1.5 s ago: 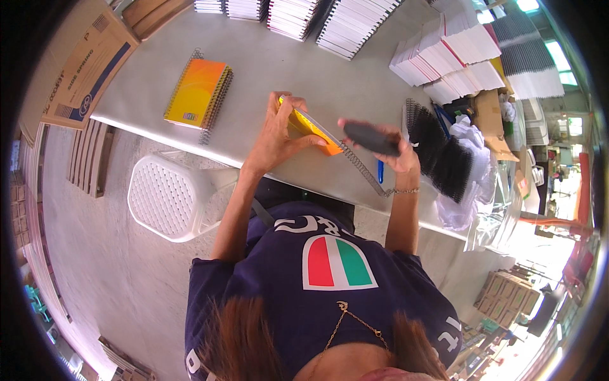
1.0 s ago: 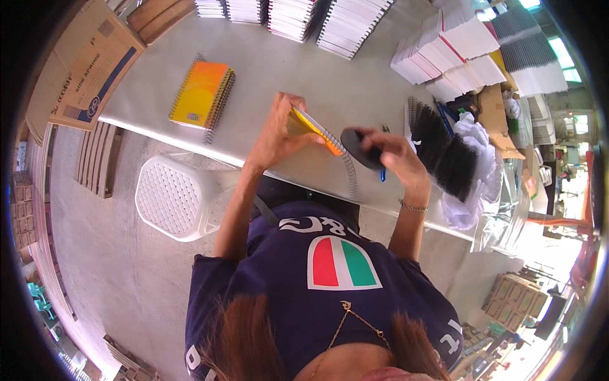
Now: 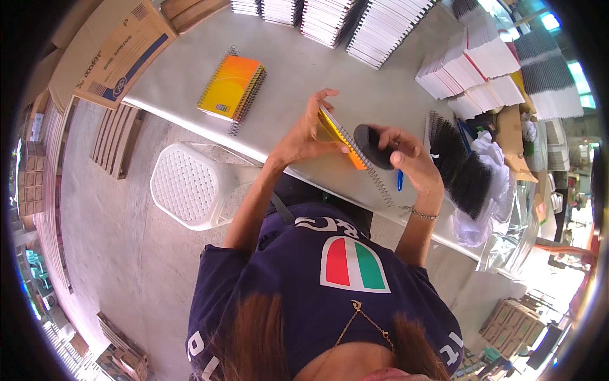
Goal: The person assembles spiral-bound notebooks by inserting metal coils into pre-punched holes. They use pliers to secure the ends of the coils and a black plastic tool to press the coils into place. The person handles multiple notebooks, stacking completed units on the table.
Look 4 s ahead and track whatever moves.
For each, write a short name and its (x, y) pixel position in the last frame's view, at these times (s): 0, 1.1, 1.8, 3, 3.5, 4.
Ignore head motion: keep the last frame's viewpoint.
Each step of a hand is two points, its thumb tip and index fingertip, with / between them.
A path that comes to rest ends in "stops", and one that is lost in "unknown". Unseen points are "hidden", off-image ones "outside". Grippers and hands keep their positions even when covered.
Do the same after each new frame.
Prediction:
yellow-orange notebook: (343, 139) (345, 146) (356, 136) (362, 137) (226, 79) (231, 90)
black plastic tool: (375, 147) (363, 134) (357, 109) stops
blue-handled pliers: (401, 172) (401, 172) (410, 160) (353, 170) (405, 150) (408, 154)
black metal spiral coil: (358, 154) (354, 150) (366, 132) (367, 125) (233, 59) (242, 100)
left hand: (346, 153)/(335, 94) (340, 140)/(342, 107) (341, 135)/(341, 126) (322, 134)/(332, 118) (202, 41)/(216, 27) (257, 66)/(269, 66)
right hand: (373, 145)/(373, 136) (366, 132)/(361, 122) (400, 170)/(419, 152) (359, 169)/(349, 154) (400, 154)/(407, 140) (409, 155)/(415, 143)

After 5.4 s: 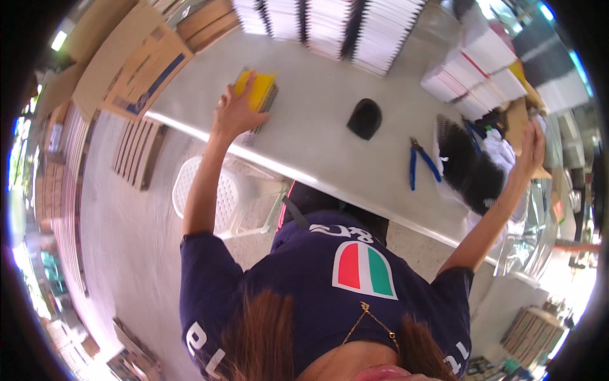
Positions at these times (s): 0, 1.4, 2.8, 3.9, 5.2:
yellow-orange notebook: hidden (353, 142) (340, 150) (344, 146) (344, 145)
left hand: (267, 117)/(251, 72) (350, 147)/(365, 140) (372, 166)/(356, 150) (370, 162)/(369, 153) (365, 156)/(368, 147)
right hand: (528, 127)/(529, 118) (488, 201)/(499, 198) (496, 209)/(497, 207) (384, 164)/(382, 157) (389, 161)/(387, 155)

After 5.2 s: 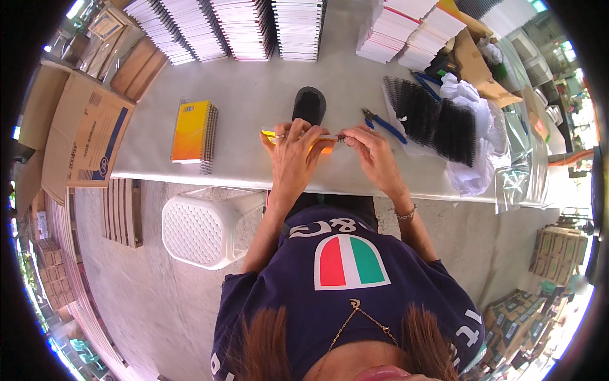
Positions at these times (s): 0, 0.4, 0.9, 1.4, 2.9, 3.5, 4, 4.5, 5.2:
yellow-orange notebook: (299, 140) (299, 141) (300, 143) (294, 146) (291, 143) (301, 144) (305, 147) (302, 156) (304, 142)
black plastic tool: (309, 106) (309, 106) (309, 106) (309, 106) (325, 134) (327, 136) (318, 139) (305, 142) (310, 100)
black metal spiral coil: (346, 139) (350, 134) (345, 137) (356, 161) (333, 159) (338, 152) (332, 149) (312, 158) (312, 133)
left hand: (323, 144)/(323, 134) (324, 144)/(325, 135) (315, 140)/(311, 121) (307, 156)/(279, 133) (305, 160)/(260, 109) (294, 148)/(275, 126) (289, 146)/(280, 133) (280, 155)/(280, 131) (286, 142)/(281, 120)
right hand: (348, 141)/(345, 136) (349, 139)/(347, 131) (343, 137)/(343, 131) (328, 137)/(327, 123) (334, 157)/(343, 143) (332, 159)/(329, 130) (336, 154)/(316, 134) (314, 159)/(301, 137) (327, 120)/(330, 94)

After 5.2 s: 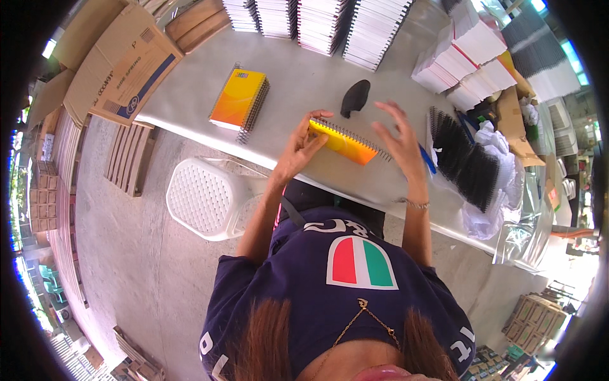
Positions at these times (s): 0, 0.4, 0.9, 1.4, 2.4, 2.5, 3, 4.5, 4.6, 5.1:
yellow-orange notebook: (343, 143) (349, 146) (350, 144) (352, 139) (239, 97) stops
yellow-orange notebook: (507, 63) (507, 63) (507, 63) (507, 63) (507, 63) (507, 63) (507, 63) (323, 133) (315, 137) (315, 137)
blue-handled pliers: (423, 155) (418, 152) (338, 168) (330, 170) (409, 157) stops
black metal spiral coil: (352, 137) (357, 140) (356, 138) (355, 132) (253, 108) stops
left hand: (329, 138)/(329, 116) (329, 139)/(328, 131) (328, 145)/(328, 133) (320, 147)/(326, 134) (209, 104)/(206, 105) (212, 106)/(210, 106) (207, 111)/(203, 106) (319, 133)/(324, 125) (319, 138)/(322, 128) (349, 148)/(332, 134)
right hand: (372, 130)/(381, 107) (410, 157)/(424, 138) (336, 178)/(342, 152) (325, 176)/(331, 153) (460, 128)/(461, 119) (488, 121)/(489, 112) (533, 92)/(534, 88) (466, 186)/(479, 185) (464, 186)/(475, 183) (484, 191)/(487, 190)

